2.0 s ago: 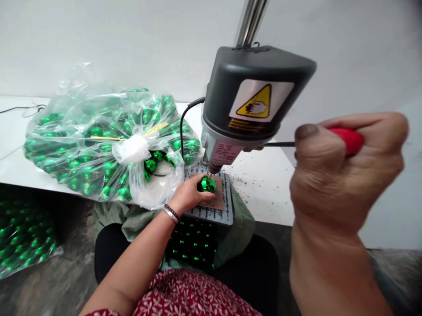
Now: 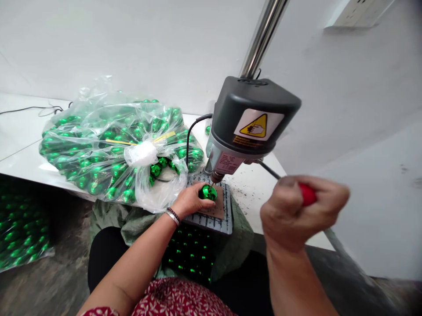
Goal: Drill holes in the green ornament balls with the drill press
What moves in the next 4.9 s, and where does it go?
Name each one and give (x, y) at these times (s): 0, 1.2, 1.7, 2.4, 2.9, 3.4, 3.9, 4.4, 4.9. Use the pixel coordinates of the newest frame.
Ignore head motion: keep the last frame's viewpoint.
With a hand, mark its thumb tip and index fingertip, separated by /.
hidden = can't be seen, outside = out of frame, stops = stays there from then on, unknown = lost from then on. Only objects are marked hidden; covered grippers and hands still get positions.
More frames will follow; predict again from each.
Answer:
drill press lever with red knob: (305, 194) (328, 145) (327, 146) (325, 148) (323, 146) (315, 115) (318, 114) (322, 133) (314, 178)
shiny green ornament ball: hidden hidden hidden (167, 177) (195, 192) (202, 191) (205, 191) stops
left hand: (213, 204)/(210, 189) (188, 173)/(192, 164) (189, 163)/(188, 171) (165, 172)/(168, 167) (204, 195)/(199, 187) (210, 193)/(204, 183) (210, 197)/(206, 184) (211, 201)/(208, 186) (212, 202)/(209, 186)
right hand: (283, 176)/(285, 181) (301, 131)/(305, 141) (299, 131)/(305, 141) (299, 133)/(304, 140) (299, 130)/(306, 143) (299, 101)/(308, 120) (292, 103)/(310, 121) (295, 120)/(309, 135) (294, 164)/(296, 172)

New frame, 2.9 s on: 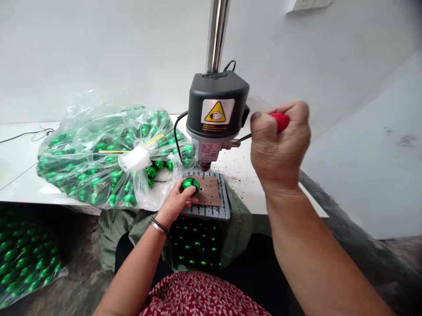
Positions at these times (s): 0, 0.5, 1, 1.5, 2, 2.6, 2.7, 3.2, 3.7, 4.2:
drill press lever with red knob: (278, 122) (270, 97) (272, 96) (276, 112) (275, 150) (269, 166) (266, 170) (267, 166) (275, 111) (274, 112)
shiny green ornament ball: (190, 186) (197, 185) (200, 185) (202, 186) (202, 185) (203, 186) (203, 186) (202, 186) (198, 214) hidden
left hand: (198, 187)/(193, 181) (204, 185)/(198, 177) (205, 189)/(201, 177) (207, 192)/(203, 179) (208, 193)/(204, 179) (207, 193)/(204, 180) (207, 193)/(204, 181) (206, 192)/(204, 181) (198, 226)/(199, 200) (173, 154)/(174, 155)
right hand: (257, 113)/(266, 122) (256, 88)/(265, 103) (251, 90)/(266, 103) (253, 104)/(267, 115) (258, 142)/(262, 148) (251, 156)/(254, 162) (250, 159)/(253, 164) (252, 153)/(255, 157) (253, 110)/(263, 116) (251, 103)/(258, 115)

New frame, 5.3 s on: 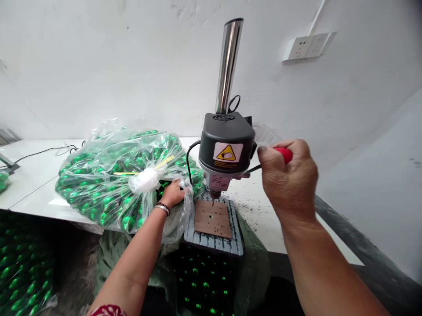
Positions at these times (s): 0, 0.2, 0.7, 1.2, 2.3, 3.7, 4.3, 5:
drill press lever with red knob: (283, 155) (286, 156) (282, 156) (285, 156) (282, 150) (290, 177) (285, 198) (281, 208)
shiny green ornament ball: hidden (178, 189) (175, 195) (193, 220) (204, 210) (212, 212) stops
right hand: (263, 146)/(271, 153) (261, 148)/(272, 153) (262, 149)/(272, 155) (263, 147)/(274, 154) (263, 141)/(267, 150) (267, 168)/(275, 176) (268, 187)/(273, 194) (263, 193)/(267, 197)

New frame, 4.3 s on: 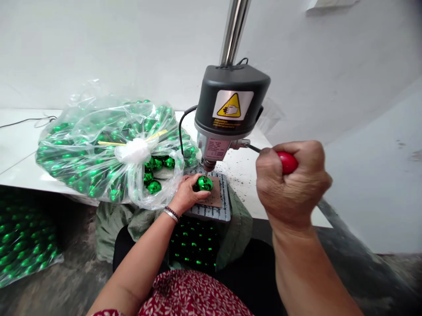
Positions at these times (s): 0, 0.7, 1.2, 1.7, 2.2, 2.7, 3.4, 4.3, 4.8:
drill press lever with red knob: (286, 162) (278, 173) (292, 92) (294, 94) (291, 95) (284, 92) (289, 100) (283, 165) (268, 183)
shiny green ornament ball: (204, 184) (204, 184) (203, 196) hidden hidden hidden hidden hidden hidden
shiny green ornament ball: (154, 187) (154, 187) (154, 187) (154, 188) (180, 181) (196, 179) (203, 184) stops
left hand: (207, 194)/(206, 179) (208, 194)/(206, 178) (204, 209)/(206, 187) (152, 189)/(156, 183) (175, 171)/(179, 170) (202, 182)/(196, 172) (208, 193)/(204, 175) (209, 193)/(205, 178) (209, 193)/(205, 179)
right hand: (268, 152)/(272, 159) (262, 159)/(264, 163) (271, 91)/(278, 100) (274, 88)/(279, 100) (269, 91)/(277, 99) (268, 89)/(277, 98) (271, 93)/(282, 103) (267, 152)/(269, 159) (256, 169)/(259, 172)

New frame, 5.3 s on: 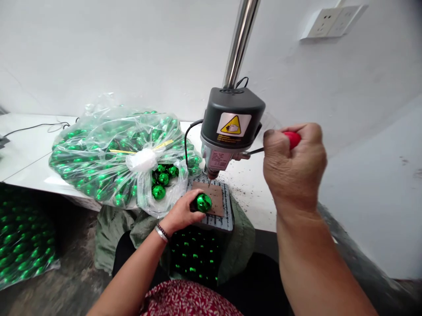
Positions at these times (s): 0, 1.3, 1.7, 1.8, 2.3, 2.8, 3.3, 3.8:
drill press lever with red knob: (291, 139) (288, 134) hidden hidden hidden hidden (280, 116) (280, 116)
shiny green ornament ball: (203, 203) hidden hidden hidden hidden (204, 274) (195, 262) (196, 229)
left hand: (203, 217)/(207, 196) (187, 195)/(187, 188) (186, 219)/(187, 212) (182, 224)/(184, 219) (174, 245)/(179, 244) (190, 275)/(195, 251) (199, 285)/(199, 248) (199, 240)/(196, 213)
right hand: (268, 130)/(277, 136) (262, 138)/(272, 136) (287, 147)/(282, 145) (231, 218)/(231, 223) (196, 267)/(201, 264) (213, 282)/(193, 255) (202, 267)/(193, 250) (208, 247)/(202, 228)

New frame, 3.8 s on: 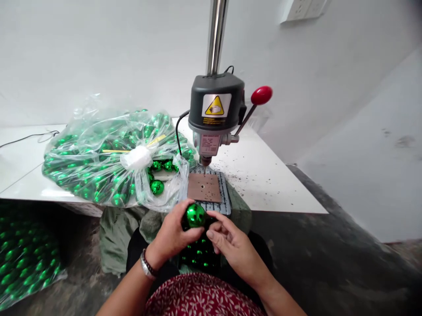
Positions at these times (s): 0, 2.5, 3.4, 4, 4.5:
drill press lever with red knob: (262, 95) (262, 95) (262, 95) (267, 103) (267, 141)
shiny green ornament ball: (195, 216) (203, 180) stops
left hand: (199, 226)/(195, 201) (207, 187)/(205, 174) stops
right hand: (207, 229)/(202, 214) (209, 180)/(204, 175) unknown

